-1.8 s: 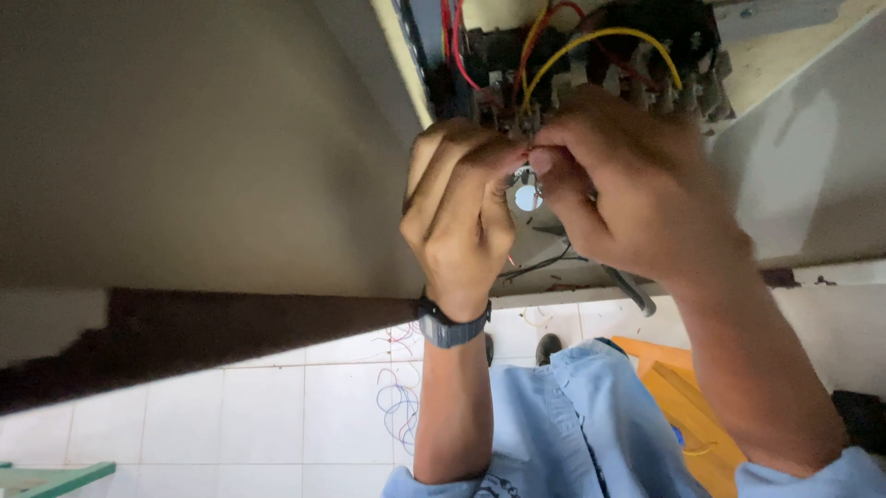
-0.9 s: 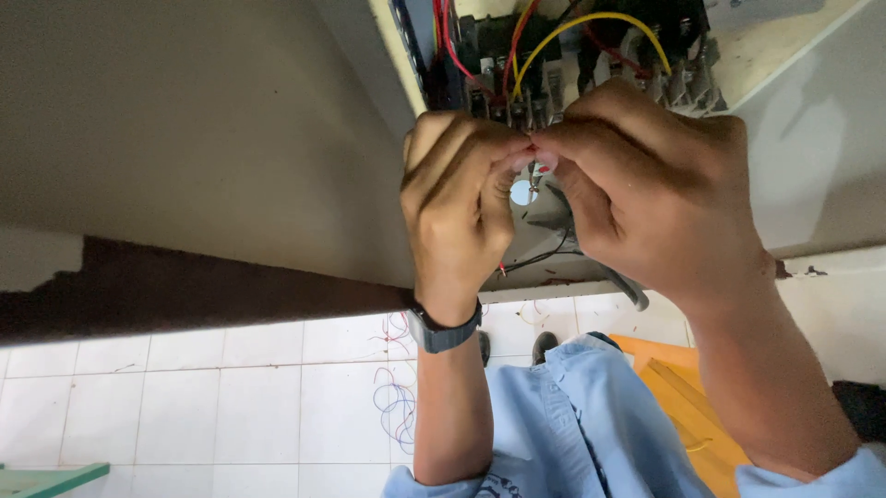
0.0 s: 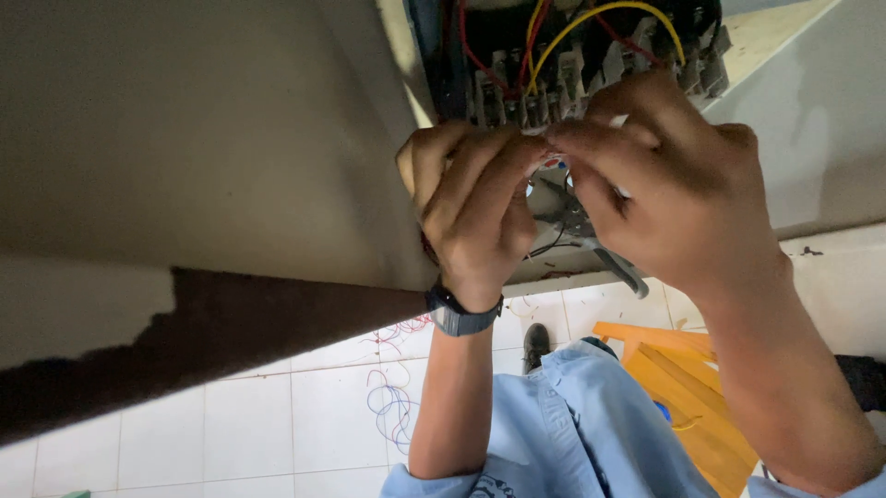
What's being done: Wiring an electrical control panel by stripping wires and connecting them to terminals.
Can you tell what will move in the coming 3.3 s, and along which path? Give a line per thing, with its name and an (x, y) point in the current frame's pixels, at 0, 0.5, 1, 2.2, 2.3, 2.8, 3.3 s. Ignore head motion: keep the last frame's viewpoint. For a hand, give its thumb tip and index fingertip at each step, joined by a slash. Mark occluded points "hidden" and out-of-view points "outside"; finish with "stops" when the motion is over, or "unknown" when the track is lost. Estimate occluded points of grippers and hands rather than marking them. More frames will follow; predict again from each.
stars-and-stripes handled screwdriver: (626, 202) (621, 229) (616, 253) (599, 251) (592, 252) (576, 220) (574, 196)
short red wire: (543, 141) (551, 131) (532, 147) (432, 158) (423, 151) (419, 141) (399, 122)
left hand: (507, 153)/(544, 149) (536, 134)/(544, 141) (500, 170)/(528, 157) (510, 167)/(513, 170) (494, 163)/(499, 154) (469, 135)/(460, 120) (460, 95)/(467, 94)
right hand: (587, 135)/(551, 133) (595, 119)/(576, 124) (548, 160)/(553, 174) (528, 155)/(534, 166) (516, 156)/(528, 170) (503, 124)/(519, 150) (486, 101)/(499, 115)

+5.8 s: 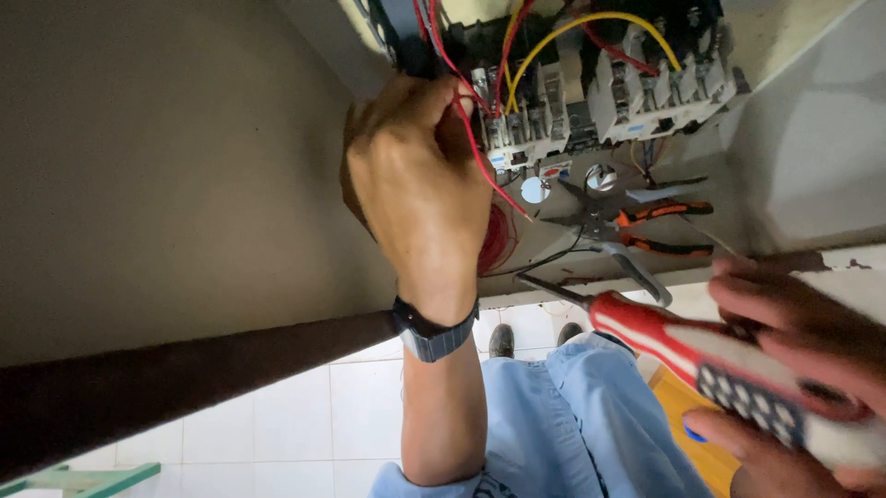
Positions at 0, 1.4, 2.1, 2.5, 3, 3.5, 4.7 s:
stars-and-stripes handled screwdriver: (699, 357) (509, 267) (522, 253) (506, 257) (507, 263) (511, 271) (507, 260)
short red wire: (476, 152) (439, 124) (445, 109) (446, 103) (461, 104) (455, 95) (461, 81)
left hand: (443, 113)/(468, 88) (481, 206)/(493, 211) (466, 94)/(477, 90) (465, 97)/(475, 98) (462, 102)/(471, 85) (454, 104)/(469, 82) (452, 102)/(464, 83)
right hand: (688, 414)/(772, 328) (456, 372)/(452, 348) (470, 322)/(554, 273) (472, 327)/(501, 297) (459, 319)/(543, 288) (457, 333)/(505, 314) (461, 309)/(519, 252)

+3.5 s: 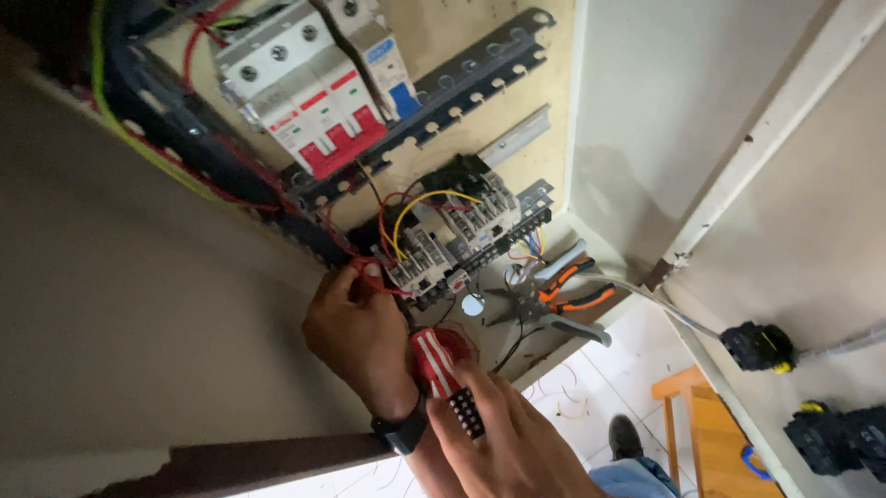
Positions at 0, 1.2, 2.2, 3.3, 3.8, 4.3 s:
stars-and-stripes handled screwdriver: (438, 367) (437, 363) (432, 366) (424, 362) (428, 366) (434, 385)
short red wire: (370, 278) (371, 269) (383, 272) (384, 272) (389, 274) (390, 276)
right hand: (424, 431)/(441, 394) (424, 415)/(439, 353) (424, 420)/(441, 360) (429, 419)/(419, 369) (447, 429)/(421, 388) (432, 434)/(432, 364)

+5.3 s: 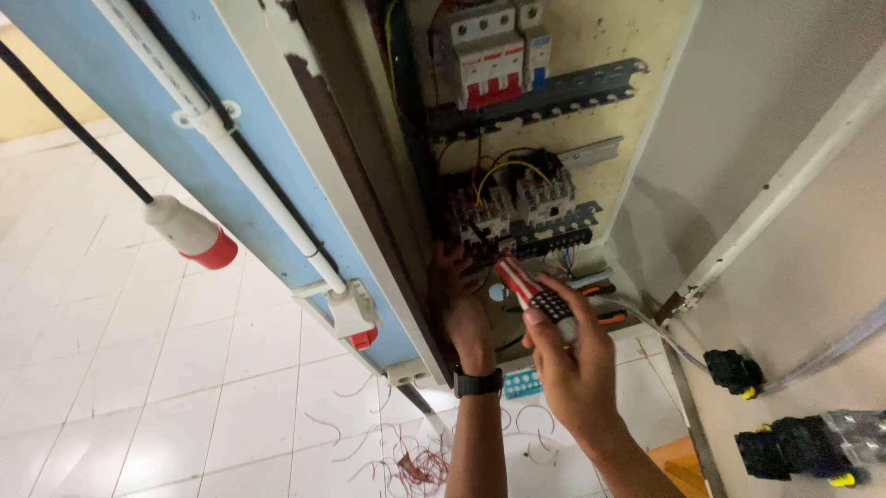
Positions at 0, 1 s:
stars-and-stripes handled screwdriver: (523, 285) (522, 337)
left hand: (453, 270)/(438, 244) (485, 296)/(502, 288)
right hand: (533, 315)/(535, 281) (529, 373)/(539, 336)

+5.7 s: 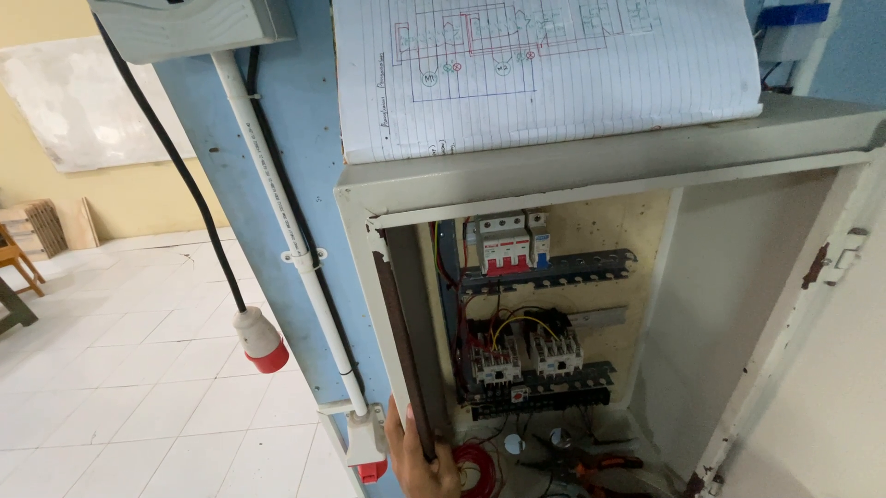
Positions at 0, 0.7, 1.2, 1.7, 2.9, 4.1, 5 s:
stars-and-stripes handled screwdriver: hidden hidden hidden outside (602, 491) (646, 431) (613, 368)
short red wire: (480, 357) (480, 357) (480, 357) (480, 357) (473, 356) (486, 343) (521, 332)
left hand: (432, 432)/(405, 404) (433, 438)/(405, 404) (433, 438)/(406, 403) outside/(493, 486) (457, 344)/(458, 338) (470, 347)/(465, 328) (529, 333)/(529, 322)

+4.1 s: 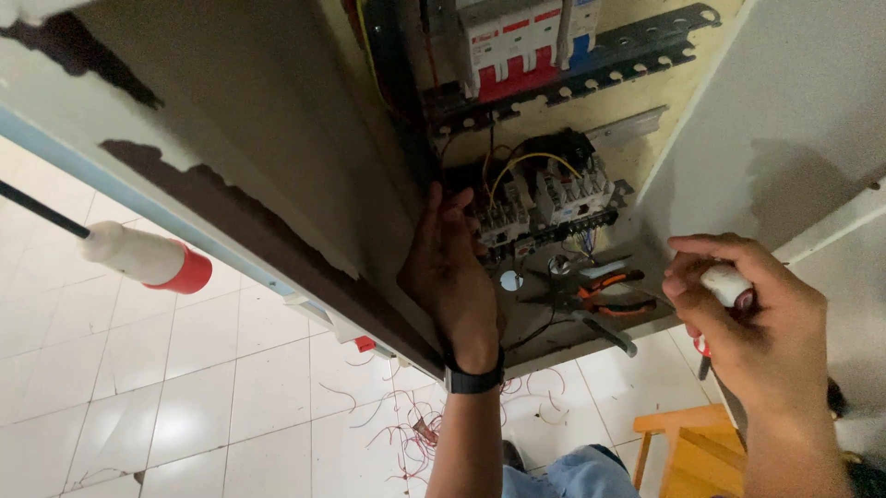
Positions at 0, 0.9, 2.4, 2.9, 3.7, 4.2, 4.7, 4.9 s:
stars-and-stripes handled screwdriver: (720, 297) (669, 211) (683, 300) (665, 305) (609, 266) (602, 279) (612, 272) (620, 268)
short red wire: (475, 208) (521, 175) (547, 178) (550, 176) (552, 173) hidden hidden hidden
left hand: (451, 215)/(437, 187) (531, 171)/(530, 155) (532, 178)/(538, 171) (534, 176)/(540, 177) (529, 173)/(542, 170) (530, 175)/(548, 174) (543, 170)/(541, 179) (543, 167)/(542, 179)
right hand: (674, 281)/(676, 249) (628, 204)/(633, 172) (657, 296)/(705, 263) (676, 344)/(756, 351) (612, 308)/(609, 312) (594, 321)/(613, 289) (604, 308)/(634, 287) (608, 308)/(640, 290)

